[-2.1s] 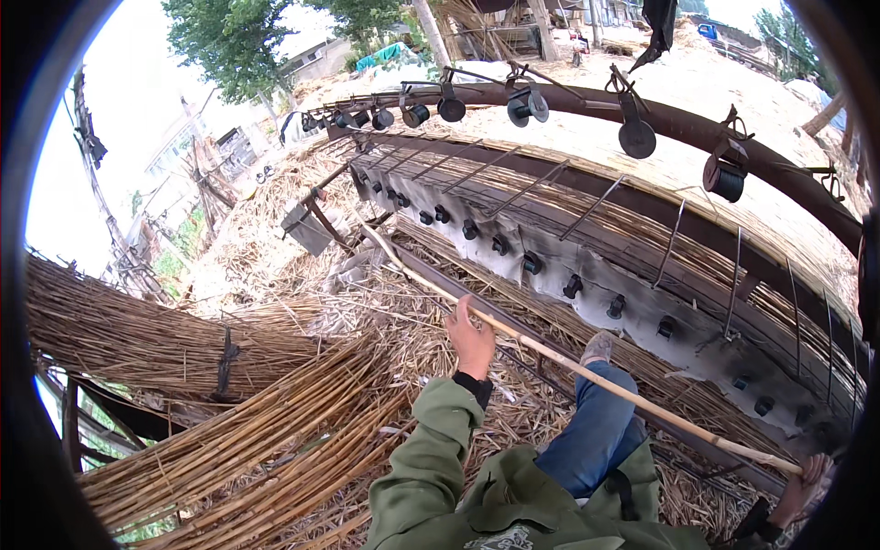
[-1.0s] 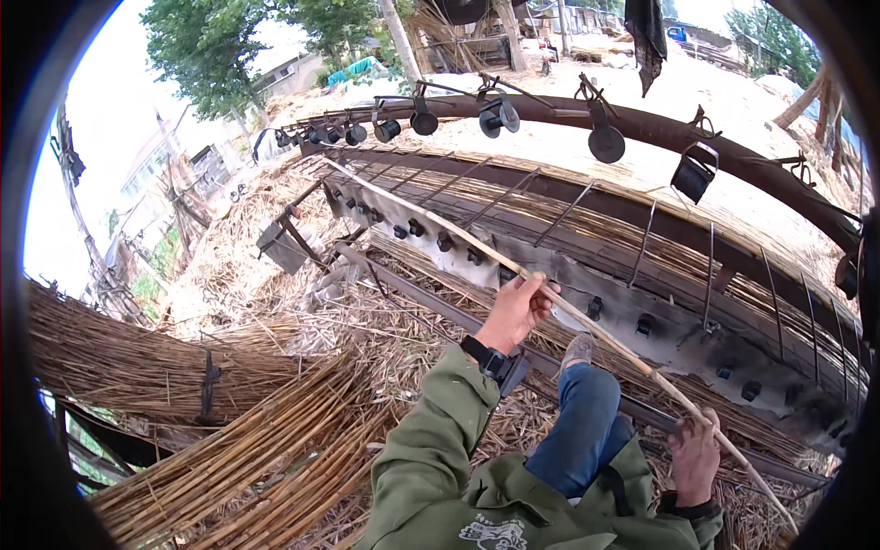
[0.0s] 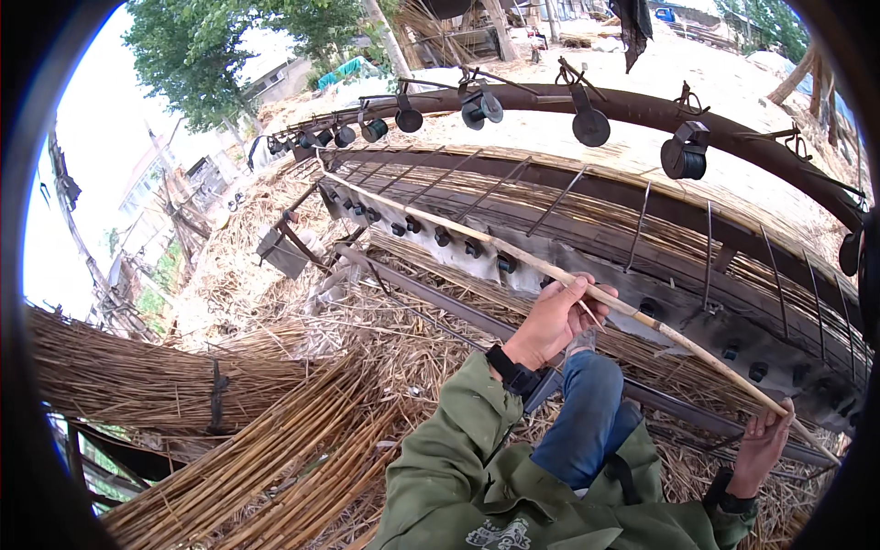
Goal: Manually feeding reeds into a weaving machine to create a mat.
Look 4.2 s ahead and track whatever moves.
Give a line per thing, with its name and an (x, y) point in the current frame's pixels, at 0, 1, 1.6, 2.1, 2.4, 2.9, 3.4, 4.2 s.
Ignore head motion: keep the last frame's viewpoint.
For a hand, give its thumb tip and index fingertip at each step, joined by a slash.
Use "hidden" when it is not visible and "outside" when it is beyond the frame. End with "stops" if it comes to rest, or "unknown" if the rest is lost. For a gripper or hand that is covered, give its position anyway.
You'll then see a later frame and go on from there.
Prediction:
long pale reed: (584, 287) (798, 268) hidden hidden hidden hidden hidden hidden
left hand: (577, 275)/(592, 279) (574, 379)/(584, 367) (603, 389)/(607, 386) (606, 359)/(605, 353) (593, 357)/(591, 345) (600, 358)/(593, 347) (606, 358)/(598, 344) (586, 347)/(579, 331)
right hand: (791, 416)/(787, 398) (770, 320)/(761, 318) (700, 434)/(689, 434) (692, 428)/(681, 432) (681, 422)/(672, 423) (693, 430)/(686, 428) unknown

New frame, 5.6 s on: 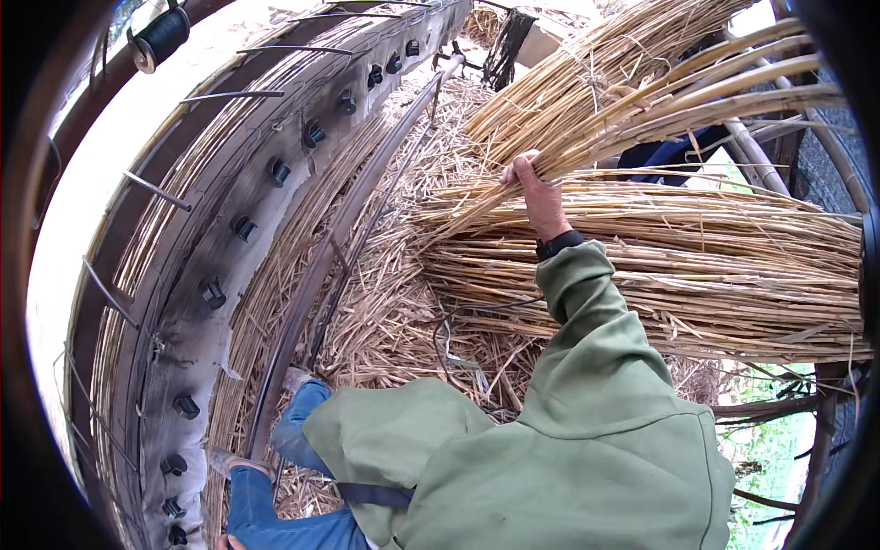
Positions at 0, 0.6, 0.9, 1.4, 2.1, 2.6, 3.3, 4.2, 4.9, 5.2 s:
handful of reeds: (605, 131) (632, 215) (578, 209) hidden hidden outside outside outside outside outside
left hand: (230, 537)/(222, 537) (230, 539)/(225, 539) (239, 546)/(235, 544) (247, 531)/(215, 525) outside unknown
right hand: (517, 157)/(516, 165) (598, 208)/(598, 218) (565, 201)/(565, 201) (277, 317)/(284, 310) (278, 537)/(270, 517) (303, 498)/(291, 477) (305, 533)/(286, 512) (317, 539)/(317, 524) (320, 541)/(322, 526) outside/(307, 540)

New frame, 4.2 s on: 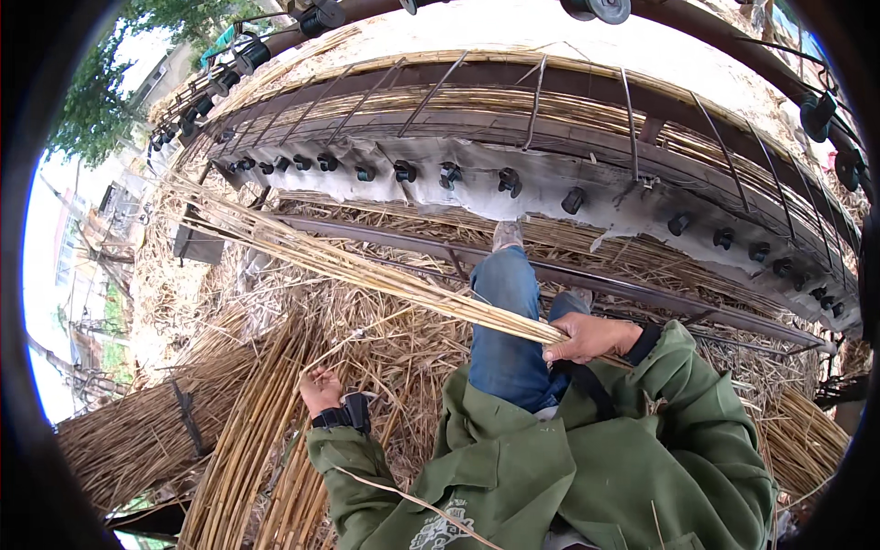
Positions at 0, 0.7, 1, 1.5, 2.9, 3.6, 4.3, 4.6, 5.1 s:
handful of reeds: (392, 282) (374, 278) (384, 274) (409, 284) (756, 136) (807, 181) (727, 122) (422, 277) (393, 245)
left hand: (303, 370)/(309, 370) (403, 305)/(400, 288) (493, 327)/(490, 305) (492, 309)/(484, 289) (450, 315)/(446, 291) (463, 278)/(461, 294) (479, 296)/(481, 301) (524, 295)/(525, 291) (523, 294)/(528, 282)
right hand: (545, 358)/(551, 356) (553, 364)/(560, 363) (548, 359)/(547, 349) (553, 326)/(562, 320) (765, 153)/(763, 139) (823, 206)/(823, 194) (732, 135)/(730, 123) (609, 315)/(606, 276) (570, 304)/(574, 304)

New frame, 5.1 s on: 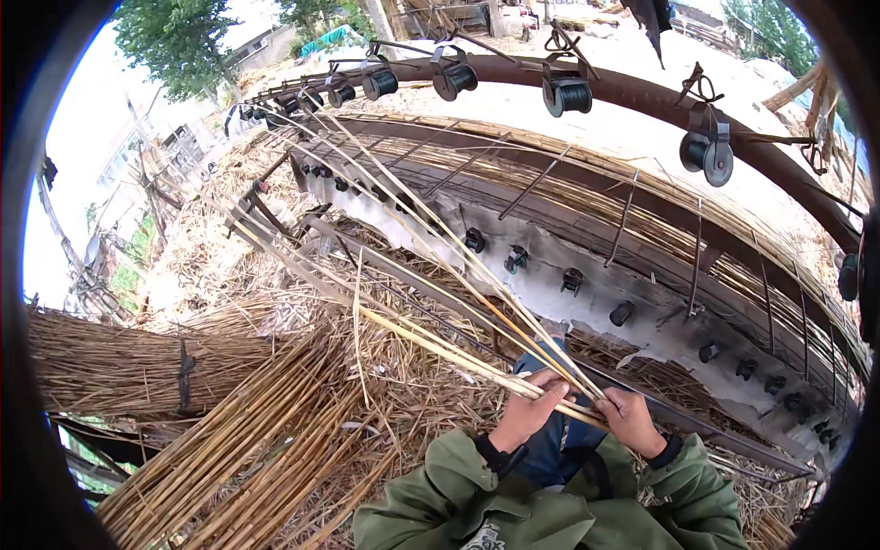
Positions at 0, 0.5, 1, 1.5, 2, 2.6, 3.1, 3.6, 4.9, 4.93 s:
handful of reeds: (461, 309) (520, 271) (530, 243) (530, 318) (538, 315) (556, 225) (571, 218) (775, 261) (745, 226) (745, 226)
thin pale reed: hidden (455, 370) (501, 383) (524, 364) (518, 366) (464, 391) (488, 421) (614, 457) (643, 461) (559, 447)
long yellow reed: hidden (448, 383) (460, 359) (473, 320) (461, 319) (425, 364) (454, 407) (604, 435) (587, 440) (530, 432)
left hand: (564, 387)/(570, 378) (535, 390)/(543, 384) (439, 324)/(434, 303) (423, 275)/(430, 260) (413, 279)/(415, 274) (376, 301)/(378, 297) (388, 355)/(400, 360) (396, 375)/(373, 350) (418, 354)/(432, 366) (422, 357)/(434, 368)
right hand: (600, 405)/(603, 406) (714, 368)/(714, 348) (716, 362)/(719, 344) (709, 398)/(711, 387) (710, 401)/(713, 390) (768, 391)/(772, 381) (717, 331)/(719, 320) (731, 245)/(730, 240) (560, 463)/(569, 427) (560, 462)/(568, 432)

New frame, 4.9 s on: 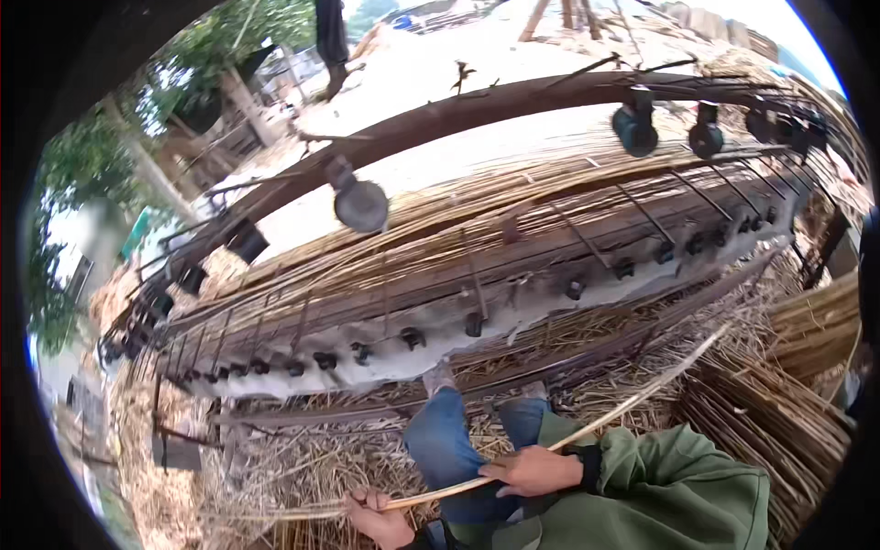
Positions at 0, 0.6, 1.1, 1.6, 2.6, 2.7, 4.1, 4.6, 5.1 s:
thin pale reed: (495, 478) (375, 506) (361, 484) (389, 405) (650, 324) (654, 322) (397, 337) (354, 378) (361, 356)
long yellow reed: (461, 487) (350, 493) (326, 476) (369, 498) (405, 496) (408, 492) (327, 407) (305, 390) (304, 450)
left hand: (338, 492)/(352, 493) (389, 500)/(390, 482) (405, 480)/(408, 468) (424, 479)/(423, 472) (449, 460)/(455, 450) (452, 458)/(459, 449) (274, 380)/(270, 369) (302, 366)/(302, 357) (337, 430)/(330, 411)
right hand: (503, 490)/(487, 466) (518, 469)/(517, 465) (514, 461)/(509, 451) (525, 398)/(515, 389) (827, 192)/(817, 191) (827, 196)/(817, 195) (694, 281)/(684, 280) (594, 385)/(572, 371) (637, 313)/(623, 315)

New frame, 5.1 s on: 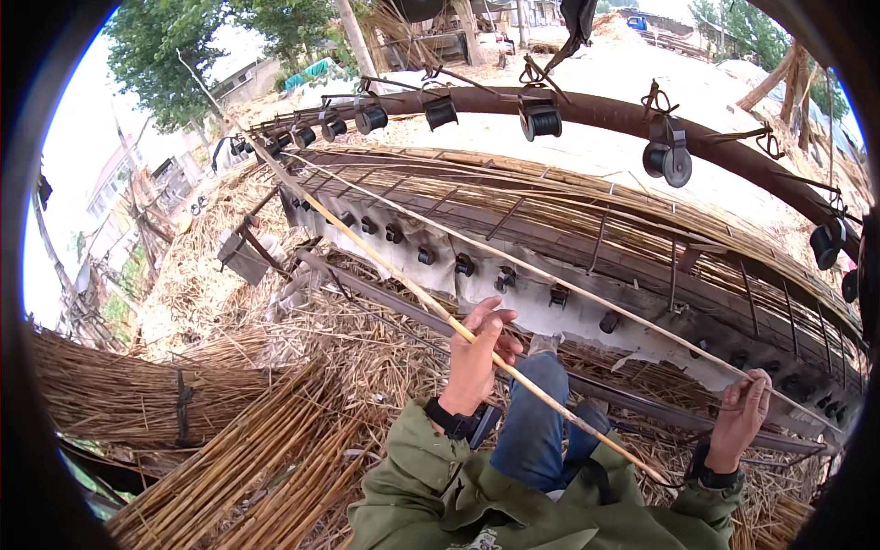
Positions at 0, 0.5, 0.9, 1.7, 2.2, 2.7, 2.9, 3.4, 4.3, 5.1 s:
thin pale reed: (550, 275) (671, 228) (726, 253) hidden hidden hidden hidden hidden hidden hidden
long yellow reed: (447, 319) (477, 416) (594, 427) (697, 461) (706, 449) (774, 433) (808, 407) (812, 384) (763, 334) (564, 194)
left hand: (498, 320)/(497, 301) (440, 373)/(442, 355) (431, 393)/(432, 374) (495, 386)/(489, 357) (515, 368)/(512, 346) (472, 327)/(477, 317) (471, 302)/(489, 308) (624, 356)/(633, 346) (611, 294)/(612, 274) (561, 393)/(566, 384)
right hand: (763, 381)/(755, 376) (730, 256)/(721, 254) (695, 317)/(688, 316) (599, 457)/(610, 451) (616, 438)/(626, 431) (803, 442)/(812, 432) unknown

